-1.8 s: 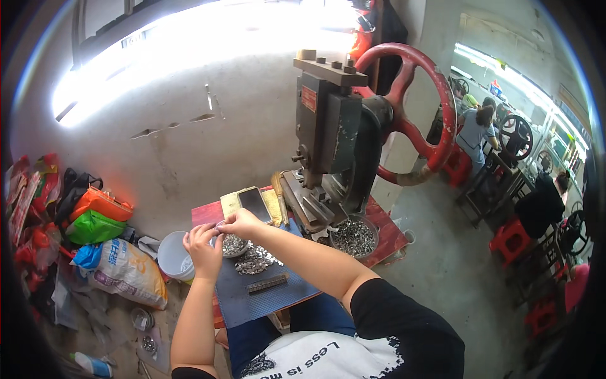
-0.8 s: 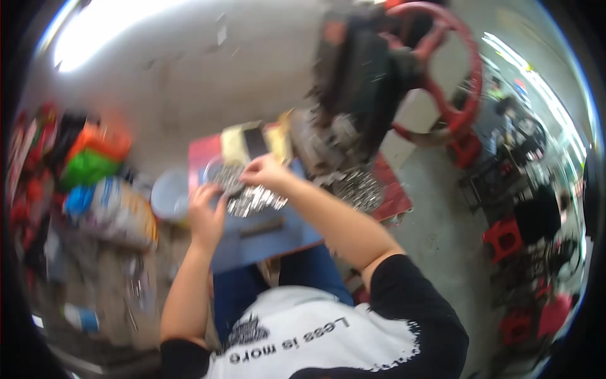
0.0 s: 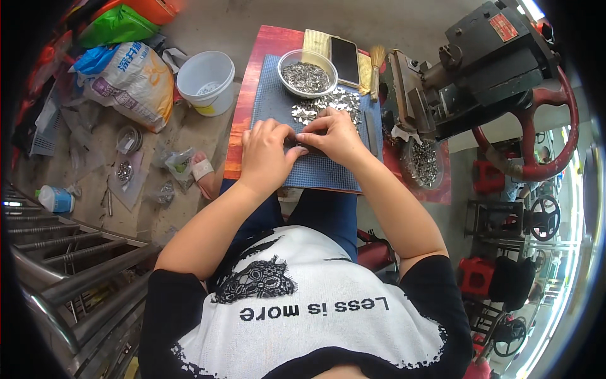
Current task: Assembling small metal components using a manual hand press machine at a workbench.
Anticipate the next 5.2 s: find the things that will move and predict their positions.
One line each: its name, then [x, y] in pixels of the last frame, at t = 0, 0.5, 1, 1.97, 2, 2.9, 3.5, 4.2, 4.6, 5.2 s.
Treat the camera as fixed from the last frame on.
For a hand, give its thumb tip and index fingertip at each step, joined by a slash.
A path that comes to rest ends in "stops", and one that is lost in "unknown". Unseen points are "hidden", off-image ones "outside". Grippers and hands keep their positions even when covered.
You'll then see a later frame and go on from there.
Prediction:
slotted steel jig bar: [303, 142] [306, 147] [309, 148] [318, 148] [319, 148] [312, 155] [323, 151] [320, 152] [318, 153] [419, 108]
flat steel cover strip: [370, 132] [370, 132] [370, 132] [370, 132] [370, 132] [370, 132] [370, 126] [324, 144] [323, 147] [432, 105]
bunch of small metal pins: [297, 137] [307, 141] [308, 140] [337, 147] [337, 148] hidden hidden hidden hidden hidden
left hand: [302, 150]/[291, 141] [302, 151]/[293, 143] [302, 151]/[293, 143] [302, 151]/[292, 143] [301, 151]/[292, 143] [306, 163]/[295, 154] [304, 152]/[296, 144] [297, 142]/[295, 140] [302, 151]/[294, 142] [410, 136]/[405, 77]
right hand: [301, 139]/[307, 131] [311, 142]/[314, 134] [310, 142]/[315, 136] [338, 150]/[342, 143] [340, 150]/[343, 143] [308, 139]/[309, 132] [368, 133]/[379, 137] [338, 155]/[338, 143] [332, 162]/[335, 150] [426, 117]/[434, 115]

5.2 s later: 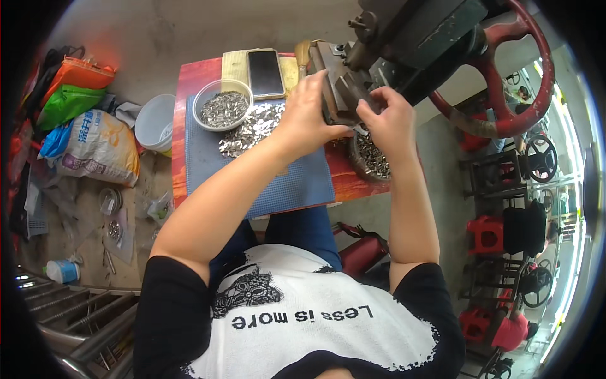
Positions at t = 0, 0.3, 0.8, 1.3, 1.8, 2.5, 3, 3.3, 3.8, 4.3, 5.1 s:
slotted steel jig bar: [350, 97] [352, 91] [351, 95] [353, 95] [347, 83] [353, 98] [351, 98] [372, 100] [376, 126] [352, 144] [268, 173]
flat steel cover strip: [352, 93] [353, 87] [353, 92] [355, 92] [349, 81] [356, 95] [353, 95] [368, 97] [343, 130] [306, 134] [306, 134]
left hand: [348, 131]/[323, 69] [364, 122]/[339, 61] [363, 126]/[333, 62] [367, 125]/[328, 58] [362, 103]/[329, 42] [368, 128]/[325, 61] [363, 129]/[322, 62] [378, 136]/[361, 55] [350, 154]/[333, 89] [294, 148]/[284, 127] [251, 158]/[251, 150]
right hand: [359, 104]/[370, 99] [356, 100]/[366, 94] [365, 85]/[366, 96] [474, 111]/[480, 113] [520, 103]/[519, 105] [477, 113]/[481, 117] [371, 106]/[368, 91] [381, 104]/[382, 94] [383, 138]/[388, 127] [346, 157]/[347, 140] [278, 145]/[282, 141]

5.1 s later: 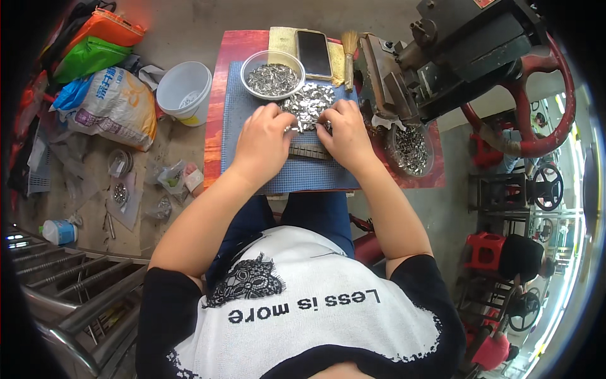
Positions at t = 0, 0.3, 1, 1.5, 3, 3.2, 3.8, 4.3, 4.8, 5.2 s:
left hand: [293, 134]/[294, 125] [294, 131]/[297, 127] [276, 140]/[275, 133] [279, 148]/[279, 141] [297, 133]/[295, 125] [293, 139]/[290, 131] [286, 151]/[283, 146] [288, 135]/[288, 129] [282, 126]/[279, 120] [289, 142]/[286, 137]
right hand: [319, 126]/[324, 122] [331, 142]/[335, 138] [330, 156]/[331, 151] [325, 134]/[330, 130] [324, 138]/[327, 131] [321, 151]/[321, 143] [320, 143]/[319, 136] [313, 137]/[311, 131] stops

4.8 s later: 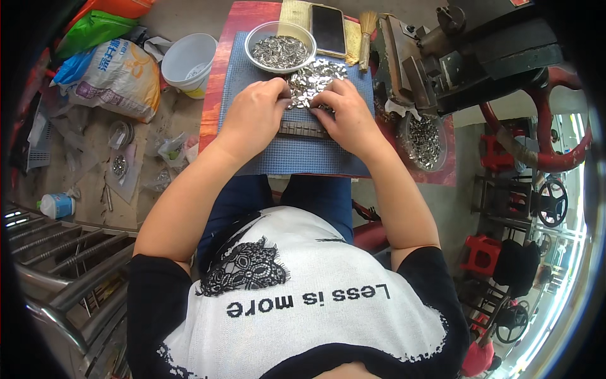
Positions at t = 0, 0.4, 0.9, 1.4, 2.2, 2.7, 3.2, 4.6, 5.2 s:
left hand: [287, 102]/[284, 94] [292, 120]/[290, 113] [293, 119]/[297, 112] [303, 105]/[304, 100] [302, 129]/[300, 121] [274, 55]/[284, 37] [284, 58]/[290, 53] [285, 43]/[281, 35] [273, 46]/[270, 37]
right hand: [317, 112]/[316, 106] [320, 113]/[320, 105] [319, 133]/[319, 123] [332, 123]/[332, 115] [342, 125]/[340, 119] [342, 128]/[341, 120] [325, 76]/[325, 72] [282, 31]/[286, 35] [286, 38]/[291, 41]

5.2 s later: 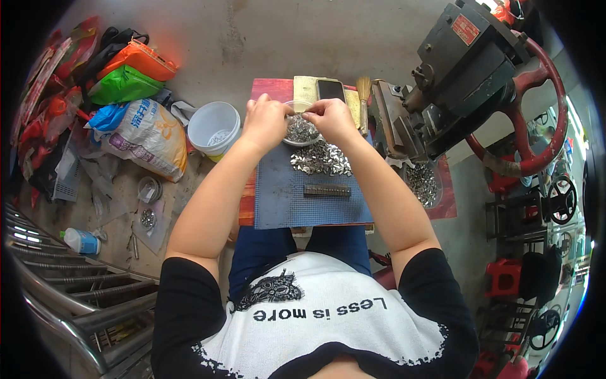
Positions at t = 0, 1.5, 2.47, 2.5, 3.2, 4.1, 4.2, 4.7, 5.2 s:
slotted steel jig bar: [327, 190] [327, 190] [327, 190] [327, 190] [327, 190] [311, 187] [311, 188] hidden hidden
bunch of small metal pins: [301, 114] [300, 112] [296, 111] [297, 109] [300, 110] [303, 180] [306, 180] [312, 181] [313, 177]
left hand: [292, 121]/[290, 114] [303, 123]/[306, 115] [299, 118]/[292, 112] [298, 117]/[290, 111] [301, 117]/[295, 111] [312, 193]/[301, 184] [312, 193]/[302, 184] unknown
right hand: [302, 114]/[306, 116] [299, 113]/[306, 119] [298, 108]/[300, 112] [297, 109]/[300, 113] [300, 112]/[302, 115] [307, 182]/[311, 176] [309, 182]/[314, 177] [314, 182]/[315, 179] [315, 178]/[316, 176]

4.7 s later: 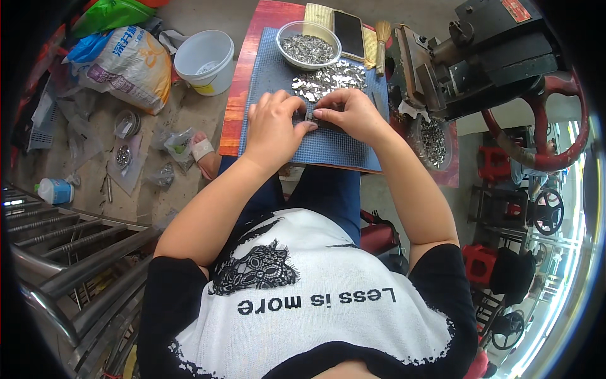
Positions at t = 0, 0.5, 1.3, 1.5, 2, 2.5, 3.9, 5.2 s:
slotted steel jig bar: hidden hidden [317, 117] [319, 119] [322, 120] [326, 122] [329, 127] [325, 130]
flat steel cover strip: [378, 102] [378, 102] [378, 102] [378, 102] hidden hidden hidden [330, 125]
bunch of small metal pins: [313, 113] [315, 108] [311, 114] [320, 114] [325, 116] [330, 117] [338, 51] hidden
right hand: [316, 114]/[316, 111] [317, 109]/[319, 108] [314, 115]/[316, 109] [321, 117]/[325, 111] [325, 118]/[330, 114] [335, 120]/[340, 116] [340, 53]/[345, 50] [339, 135]/[340, 121]

